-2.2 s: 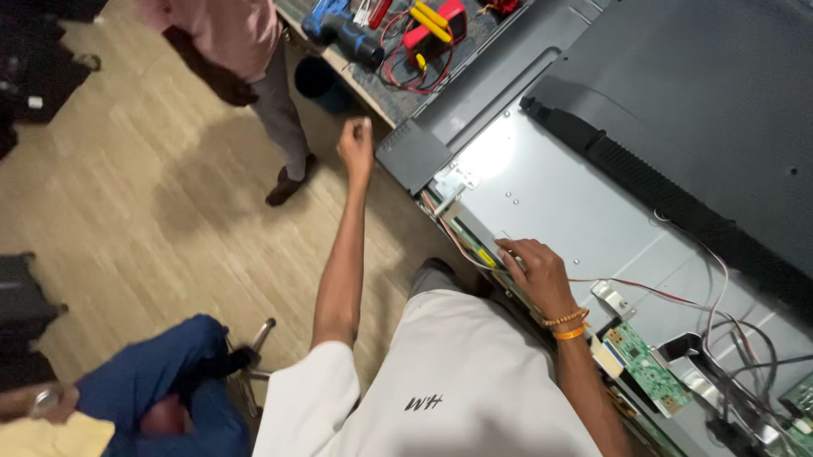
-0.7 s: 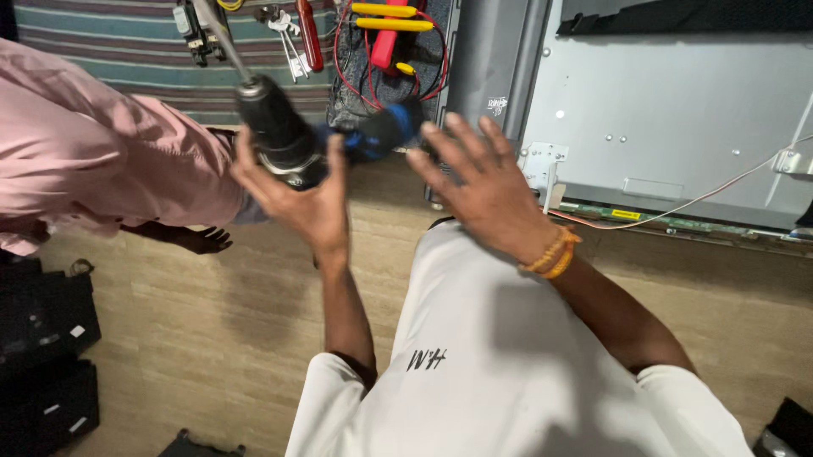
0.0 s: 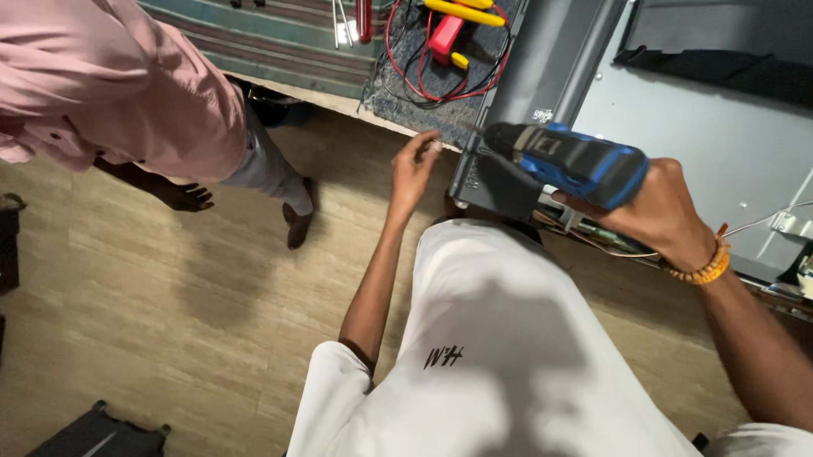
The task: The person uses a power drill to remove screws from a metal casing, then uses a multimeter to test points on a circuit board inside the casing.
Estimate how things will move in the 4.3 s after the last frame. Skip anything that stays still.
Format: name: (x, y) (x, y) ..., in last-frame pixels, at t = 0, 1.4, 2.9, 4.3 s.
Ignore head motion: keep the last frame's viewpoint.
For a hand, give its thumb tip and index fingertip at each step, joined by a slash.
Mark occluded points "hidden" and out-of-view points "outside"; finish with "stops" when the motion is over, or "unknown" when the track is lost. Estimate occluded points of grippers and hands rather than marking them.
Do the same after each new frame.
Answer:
blue and black cordless drill: (565, 163) (486, 137) (504, 202) (510, 182)
left hand: (435, 142)/(437, 131) (457, 154)/(460, 136) (455, 185)/(458, 183) (459, 185)/(462, 182)
right hand: (566, 203)/(576, 169) (507, 171)/(475, 105) (527, 241)/(493, 171) (525, 226)/(531, 197)

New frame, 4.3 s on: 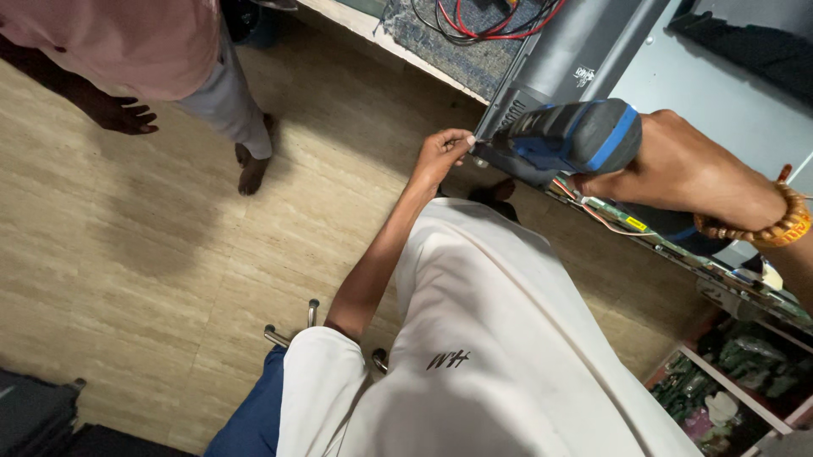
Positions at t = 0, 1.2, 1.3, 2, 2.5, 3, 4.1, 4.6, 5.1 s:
blue and black cordless drill: (574, 140) (674, 191) (697, 214) (680, 276) (604, 258) (585, 218) outside outside outside
left hand: (472, 140)/(473, 138) (504, 111)/(516, 119) (512, 114)/(520, 119) (522, 196)/(529, 209) (487, 200)/(498, 206) (481, 190)/(494, 189) (606, 109)/(616, 109) (637, 53)/(651, 49) (631, 34)/(652, 12)
right hand: (580, 192)/(588, 161) (660, 252)/(675, 155) (671, 276)/(695, 186) (660, 314)/(697, 241) (621, 303)/(610, 236) (582, 265)/(605, 232) outside outside outside

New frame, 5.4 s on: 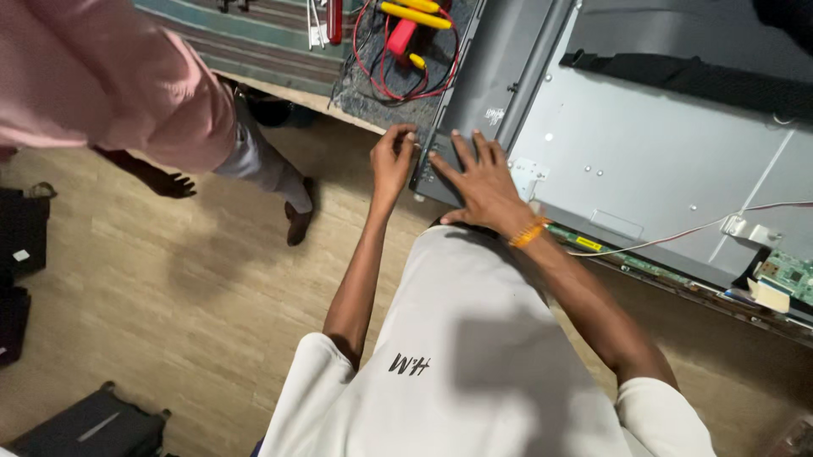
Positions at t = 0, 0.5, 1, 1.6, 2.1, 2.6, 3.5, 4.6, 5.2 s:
dark corner casing with green circuit board: (447, 175) (488, 154) (563, 178) (528, 176) (520, 179) (520, 177) (542, 178) (564, 159) (577, 149)
yellow probe with black lead: (415, 15) (415, 15) (415, 15) (415, 15) (415, 15) (415, 15) (415, 15) (415, 15) (436, 15)
yellow probe with red lead: (417, 4) (417, 4) (417, 4) (417, 4) (417, 4) (417, 4) (417, 4) (417, 4) outside
left hand: (411, 133)/(414, 127) (373, 216)/(375, 209) (472, 219)/(470, 207) (516, 150)/(520, 139) (503, 140)/(510, 153) (492, 147)/(500, 148) (510, 151)/(520, 141) (516, 151)/(513, 138) (429, 80)/(434, 72)
right hand: (446, 223)/(436, 153) (478, 208)/(488, 140) (595, 216)/(572, 167) (581, 159)/(561, 157) (559, 157)/(557, 147) (554, 150)/(549, 141) (578, 160)/(578, 148) (589, 136)/(593, 128) (452, 27)/outside

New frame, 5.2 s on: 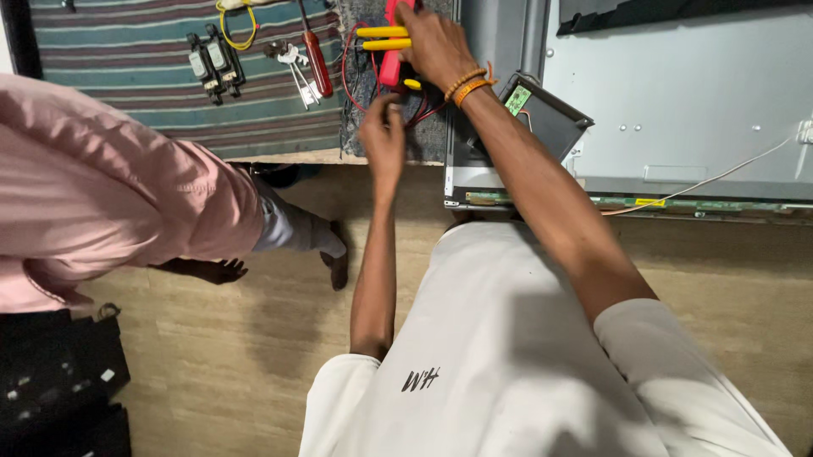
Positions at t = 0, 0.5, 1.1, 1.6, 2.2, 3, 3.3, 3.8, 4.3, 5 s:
red multimeter: (395, 44) (403, 14) (390, 12) (407, 32) (407, 20) (397, 18) (406, 22) stops
yellow probe with black lead: (386, 44) (520, 58) (522, 185) (594, 225) (560, 195) (553, 198) (550, 196) (511, 210) (445, 119) (477, 134)
yellow probe with red lead: (381, 32) (528, 41) (535, 163) (622, 202) (580, 165) (567, 169) (559, 170) (526, 196) (569, 157) (544, 160)
left hand: (392, 106)/(395, 98) (415, 28)/(388, 12) (367, 1)/outside (394, 45)/(373, 12) (419, 30)/(412, 41) (390, 32)/(407, 40) (522, 187)/(527, 163) (524, 198)/(547, 157) (490, 103)/(486, 92) (512, 114)/(510, 100)
right hand: (398, 54)/(403, 19) (533, 81)/(530, 81) (552, 194)/(541, 217) (619, 241)/(592, 261) (579, 212)/(553, 191) (589, 213)/(578, 214) (581, 206)/(573, 203) (549, 219)/(539, 192) (571, 156)/(580, 142) (546, 136)/(559, 127)

